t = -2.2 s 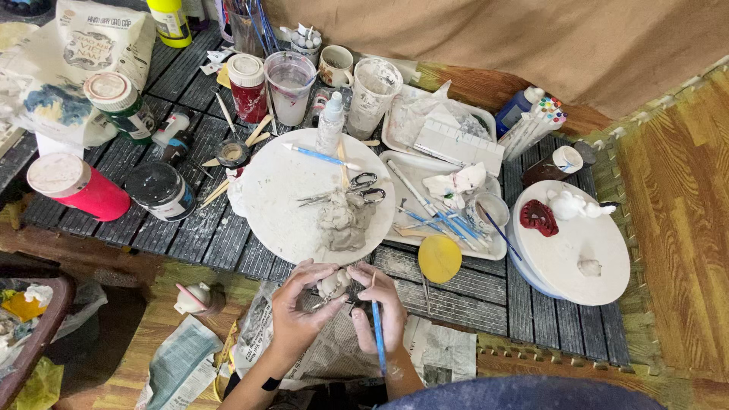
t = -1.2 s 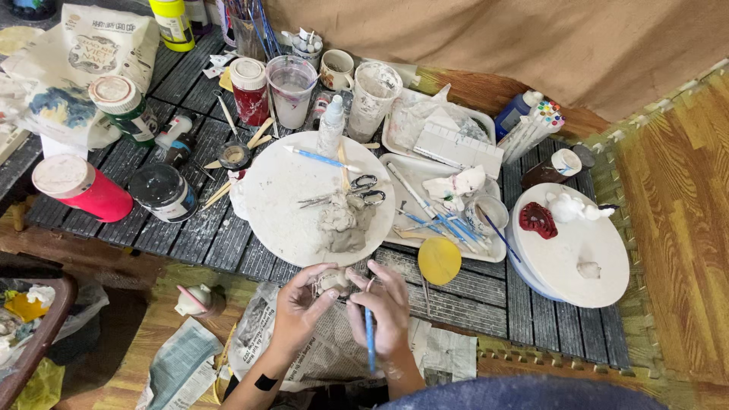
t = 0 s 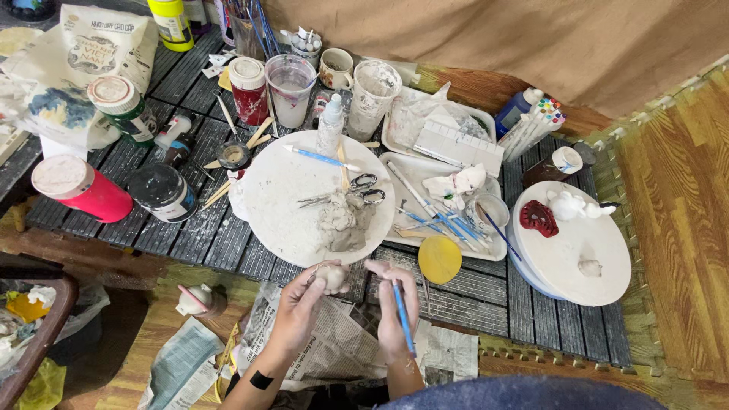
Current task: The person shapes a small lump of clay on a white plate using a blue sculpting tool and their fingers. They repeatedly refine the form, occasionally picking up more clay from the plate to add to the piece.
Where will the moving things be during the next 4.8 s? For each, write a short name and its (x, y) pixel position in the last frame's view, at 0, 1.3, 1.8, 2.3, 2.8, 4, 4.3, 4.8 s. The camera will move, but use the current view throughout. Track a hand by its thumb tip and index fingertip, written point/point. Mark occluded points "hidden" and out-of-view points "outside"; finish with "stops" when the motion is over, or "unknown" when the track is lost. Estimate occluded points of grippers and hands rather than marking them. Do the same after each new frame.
small shaped clay piece: (333, 277) (331, 281) (330, 280) (329, 274) (301, 263) (270, 235) (282, 213) (272, 179)
blue sculpting tool: (402, 312) (389, 310) (371, 315) (367, 308) (371, 270) (397, 264) (365, 225) (326, 219)
left hand: (321, 279)/(336, 265) (322, 277)/(346, 274) (342, 288)/(335, 264) (343, 278)/(329, 260) (320, 269)/(308, 248) (303, 236)/(286, 211) (305, 217)/(288, 199) (290, 188)/(278, 164)
right hand: (385, 284)/(380, 275) (371, 298)/(369, 288) (356, 295)/(362, 284) (354, 288)/(360, 276) (348, 260)/(352, 241) (372, 241)/(381, 232) (337, 226)/(353, 200) (307, 206)/(319, 205)

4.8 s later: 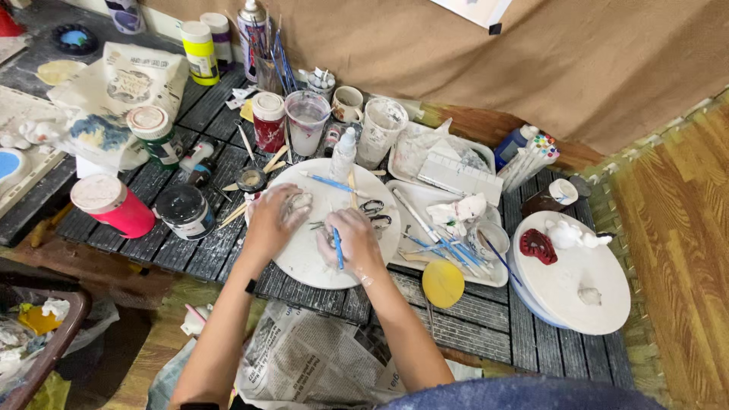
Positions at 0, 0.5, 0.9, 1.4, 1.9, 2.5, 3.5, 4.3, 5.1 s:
blue sculpting tool: (338, 245) (382, 247) (413, 249) (392, 261) (408, 277) (431, 276) (398, 259) (381, 279) (404, 290)
left hand: (306, 215)/(297, 193) (299, 233)/(288, 199) (351, 239)/(349, 222) (352, 256)/(361, 230) (371, 283)/(365, 258) (376, 261)/(368, 226) (360, 264)/(352, 227) (354, 285)/(348, 224) (357, 274)/(345, 227)
right hand: (321, 232)/(332, 232) (362, 228)/(365, 221) (415, 229)/(399, 240) (383, 239)/(380, 242) (413, 253)/(398, 269) (426, 250)/(415, 258) (388, 237)/(381, 248) (369, 258)/(366, 250) (404, 268)/(390, 277)

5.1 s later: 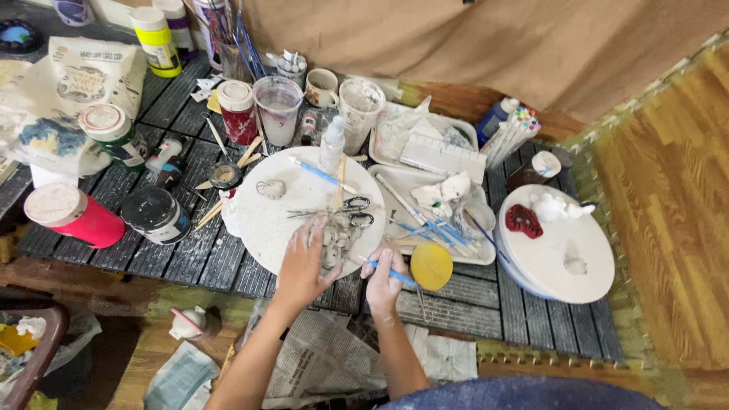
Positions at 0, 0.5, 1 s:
left hand: (341, 263)/(322, 216) (356, 279)/(310, 216) (338, 261)/(336, 242)
right hand: (388, 251)/(376, 261) (381, 243)/(372, 233) (380, 258)/(377, 254)

